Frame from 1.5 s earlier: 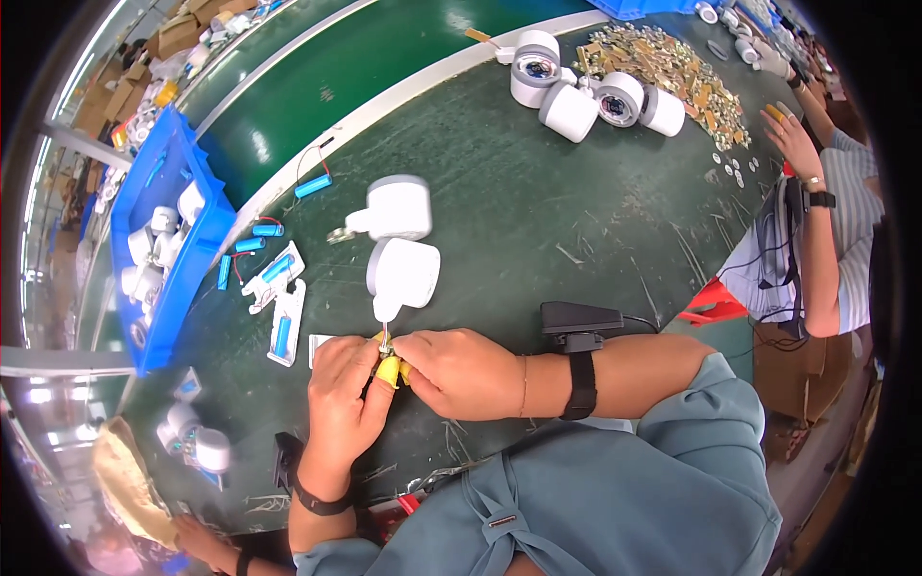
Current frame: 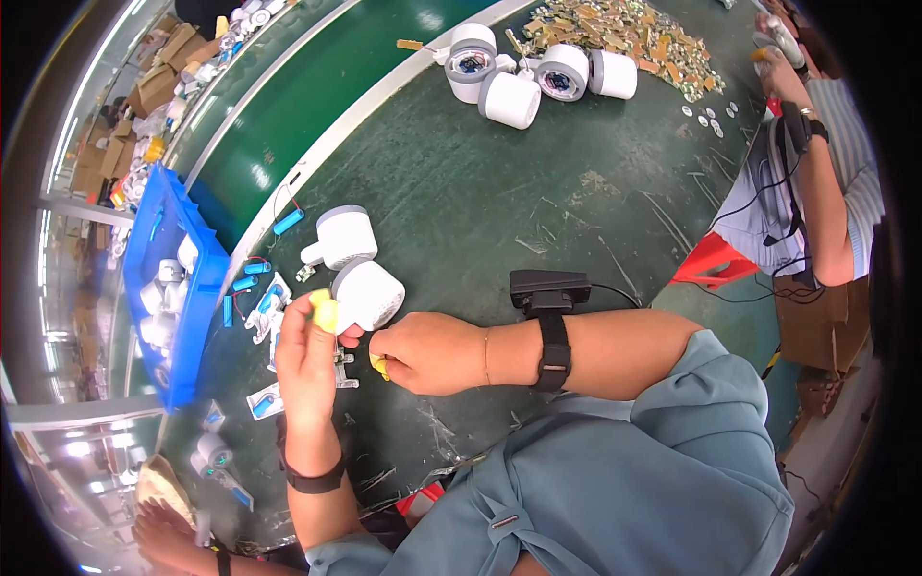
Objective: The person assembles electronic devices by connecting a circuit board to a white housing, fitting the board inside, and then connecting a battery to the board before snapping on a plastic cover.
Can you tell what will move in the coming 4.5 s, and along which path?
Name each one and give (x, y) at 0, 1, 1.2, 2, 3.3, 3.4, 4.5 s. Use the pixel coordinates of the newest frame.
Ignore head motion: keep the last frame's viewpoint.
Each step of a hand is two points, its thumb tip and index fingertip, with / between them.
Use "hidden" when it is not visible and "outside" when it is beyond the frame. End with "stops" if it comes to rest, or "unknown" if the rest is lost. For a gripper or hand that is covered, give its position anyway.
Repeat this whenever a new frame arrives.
white cylindrical housing with wired circuit board: (367, 294) (380, 378) (389, 384) (312, 411) (232, 451) stops
white cylindrical housing with wired circuit board: (346, 236) (346, 236) (346, 236) (346, 236) (396, 256) (398, 257) (396, 272)
white plastic cover with blue battery: (344, 372) (325, 358) (326, 370) hidden (240, 487) stops
white plastic cover with blue battery: (274, 343) (274, 343) (274, 343) (274, 343) (274, 343) (274, 343) (319, 367)
left hand: (322, 310)/(326, 295) (361, 415)/(347, 413) (362, 413)/(353, 421) (308, 454)/(298, 444) (371, 375)/(342, 344) (384, 369)/(355, 337) (305, 350)/(302, 339)
right hand: (390, 366)/(388, 365) (394, 379)/(387, 370) (394, 384)/(387, 367) (404, 368)/(399, 366) (455, 266)/(410, 257) (458, 271)/(412, 259) (403, 351)/(401, 363)

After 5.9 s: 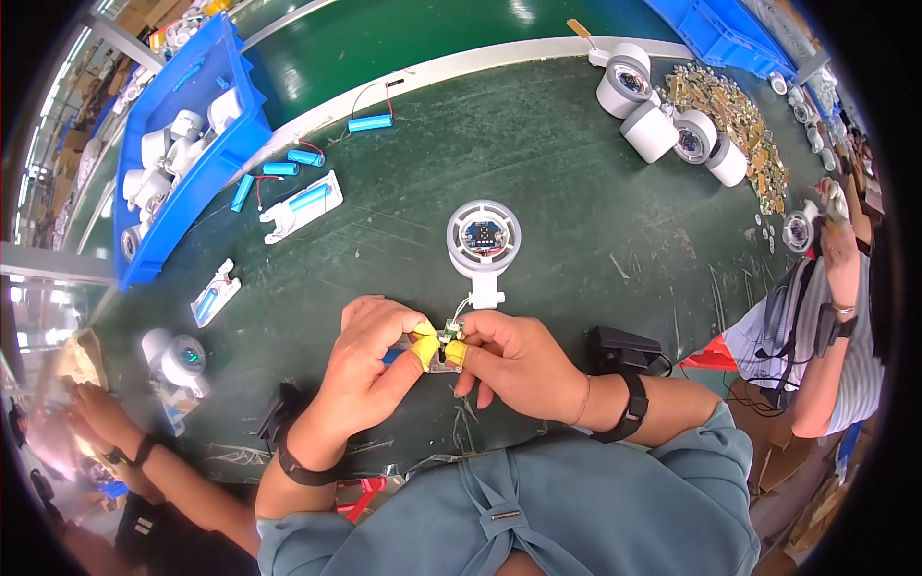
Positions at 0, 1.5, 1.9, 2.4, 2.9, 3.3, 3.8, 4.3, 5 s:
white cylindrical housing with wired circuit board: (483, 239) (469, 239) (468, 238) (468, 235) (468, 237) (469, 232) (465, 236) (466, 235) (454, 247)
left hand: (413, 354)/(422, 332) (427, 360)/(436, 334) (423, 355)/(438, 334) (418, 349)/(429, 330) (423, 355)/(429, 338) (424, 351)/(435, 334) (410, 328)/(411, 300) (415, 336)/(417, 309) (416, 317)/(418, 276)
right hand: (459, 352)/(449, 352) (458, 340)/(462, 345) (459, 337)/(464, 344) (458, 336)/(457, 341) (456, 338)/(460, 343) (457, 336)/(464, 334) (455, 345)/(429, 330) (446, 344)/(425, 331) (487, 303)/(475, 308)

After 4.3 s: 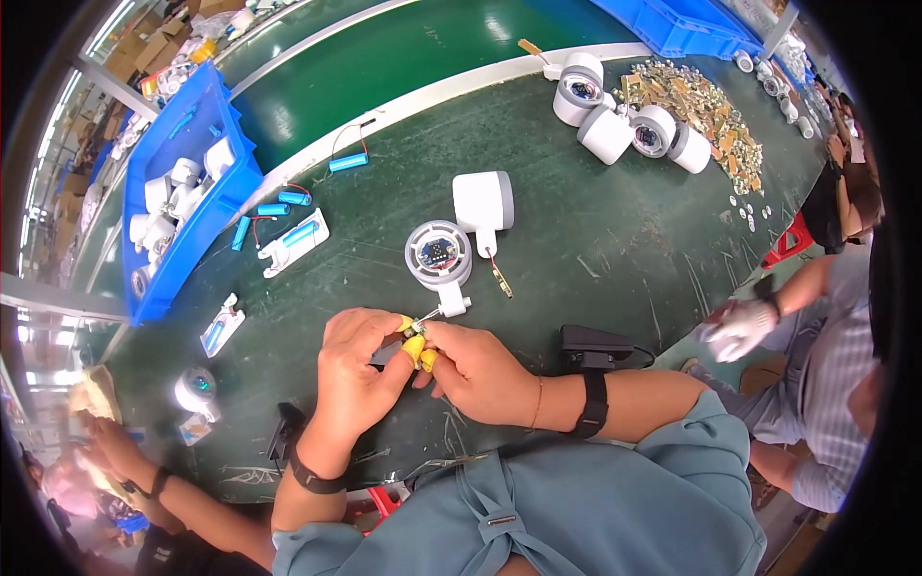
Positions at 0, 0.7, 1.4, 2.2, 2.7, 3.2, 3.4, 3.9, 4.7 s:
white cylindrical housing with wired circuit board: (438, 255) (426, 267) (307, 355) (205, 379) stops
white cylindrical housing with wired circuit board: (483, 202) (483, 202) (483, 202) (483, 202) (481, 201) (450, 260) (447, 259) (451, 258) (442, 263)
white plastic cover with blue battery: (220, 325) (220, 325) (220, 325) (269, 302) (342, 337) stops
left hand: (403, 351)/(401, 326) (401, 333)/(399, 296) (302, 396)/(284, 378) (273, 324)/(276, 308) (375, 351)/(385, 333) (386, 354)/(386, 329) (392, 354)/(388, 332) (399, 357)/(396, 340) (403, 361)/(402, 353)
right hand: (432, 356)/(412, 346) (465, 315)/(453, 320) (456, 339)/(443, 344) (437, 372)/(424, 369) (514, 291)/(527, 284) (431, 346)/(422, 343) (429, 349)/(421, 346) (430, 341)/(420, 341) (413, 346)/(421, 358)

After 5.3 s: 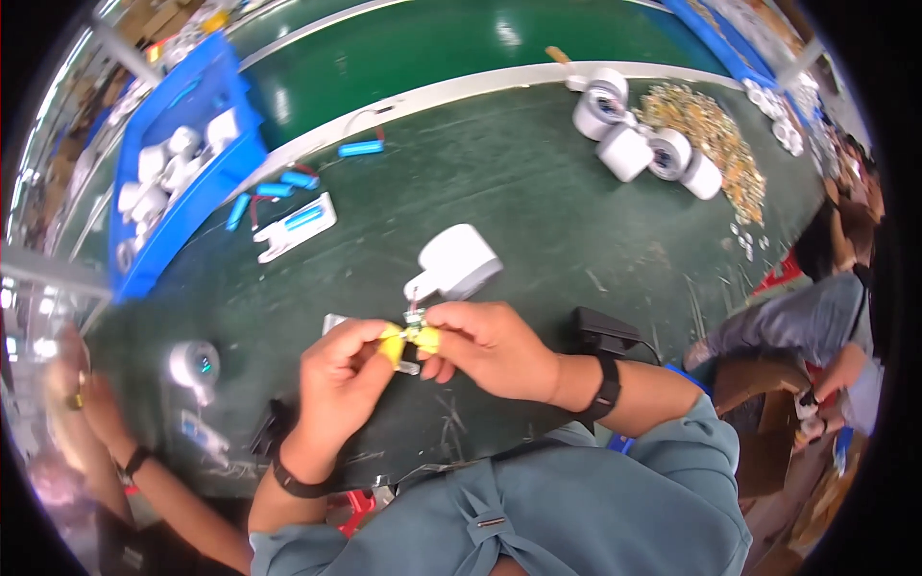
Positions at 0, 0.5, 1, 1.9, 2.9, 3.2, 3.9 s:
left hand: (385, 349)/(390, 331) (390, 353)/(400, 337) (388, 361)/(401, 344) (408, 352)/(413, 332) (415, 347)/(407, 329) (416, 347)/(402, 331) (389, 347)/(385, 320)
right hand: (429, 337)/(413, 336) (438, 340)/(426, 339) (431, 353)/(423, 355) (439, 333)/(440, 334) (424, 356)/(425, 338) (422, 358)/(423, 338) (423, 363)/(431, 355)

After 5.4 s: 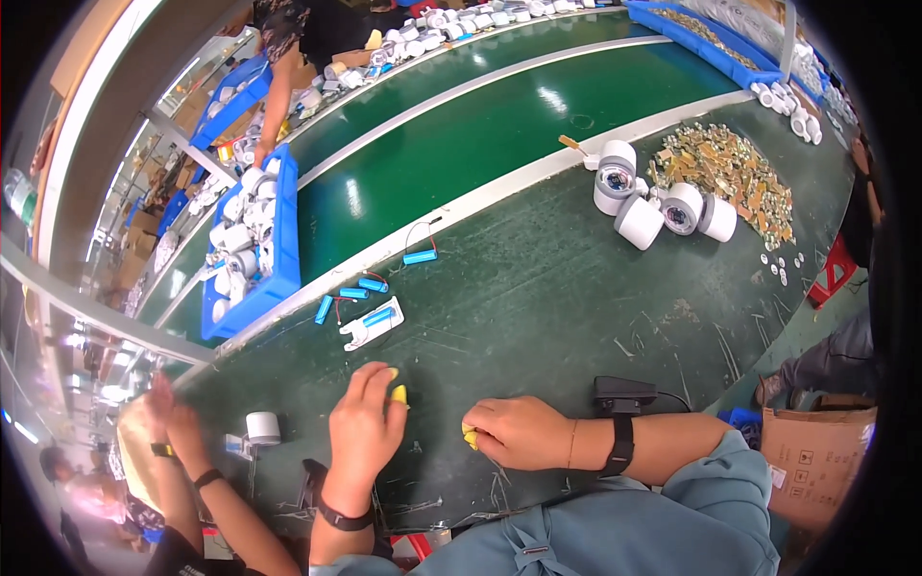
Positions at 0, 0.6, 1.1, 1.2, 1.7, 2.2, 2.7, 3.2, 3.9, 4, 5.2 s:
white cylindrical housing with wired circuit board: (618, 153) (618, 153) (618, 153) (618, 153) (618, 153) (613, 152) (543, 229) (515, 323) (505, 343) stops
white plastic cover with blue battery: (373, 323) (373, 323) (373, 323) (373, 323) (373, 323) (373, 323) (373, 323) (372, 368) (409, 401) (416, 400) (432, 390)
left hand: (385, 400)/(384, 374) (338, 344)/(330, 327) (282, 307)/(270, 291) (280, 308)/(270, 292) (268, 318)/(264, 298) (309, 324)/(302, 290) (458, 348)/(454, 311) (388, 421)/(392, 395) (432, 439)/(447, 425) (443, 441)/(458, 426) (467, 430)/(468, 413)
right hand: (478, 437)/(473, 432) (484, 436)/(477, 429) (477, 435)/(469, 427) (479, 419)/(472, 412) (611, 188)/(615, 164) (560, 171)/(569, 174) (544, 285)/(543, 282) (495, 396)/(487, 403) (497, 424)/(491, 426) (498, 425)/(491, 426) (497, 416)/(496, 407)

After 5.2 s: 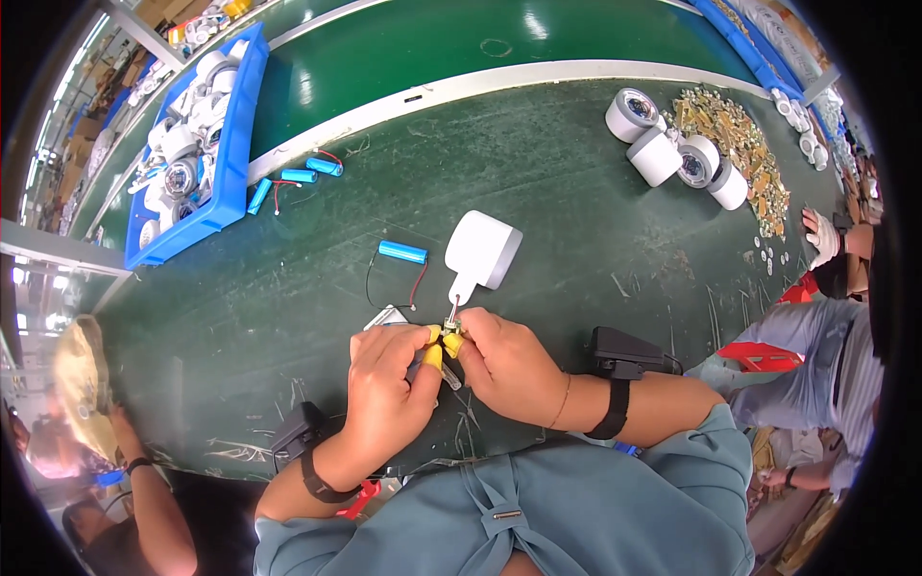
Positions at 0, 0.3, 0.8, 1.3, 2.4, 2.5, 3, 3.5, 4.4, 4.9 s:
white cylindrical housing with wired circuit board: (483, 249) (483, 247) (483, 250) (483, 255) (480, 262) (480, 262) (481, 263) (483, 261) (164, 352) (142, 342)
left hand: (428, 357)/(432, 337) (433, 363)/(438, 342) (432, 351)/(429, 324) (420, 353)/(419, 335) (403, 353)/(401, 331) (403, 353)/(401, 331) (409, 360)/(408, 331) (412, 357)/(411, 331) (175, 371)/(159, 350) (325, 231)/(316, 189)
right hand: (464, 342)/(465, 332) (461, 344)/(463, 331) (454, 347)/(455, 337) (435, 359)/(446, 348) (445, 356)/(450, 343) (442, 357)/(450, 344) (450, 357)/(453, 345) (453, 355)/(456, 343) (447, 373)/(444, 367) (626, 147)/(639, 120)

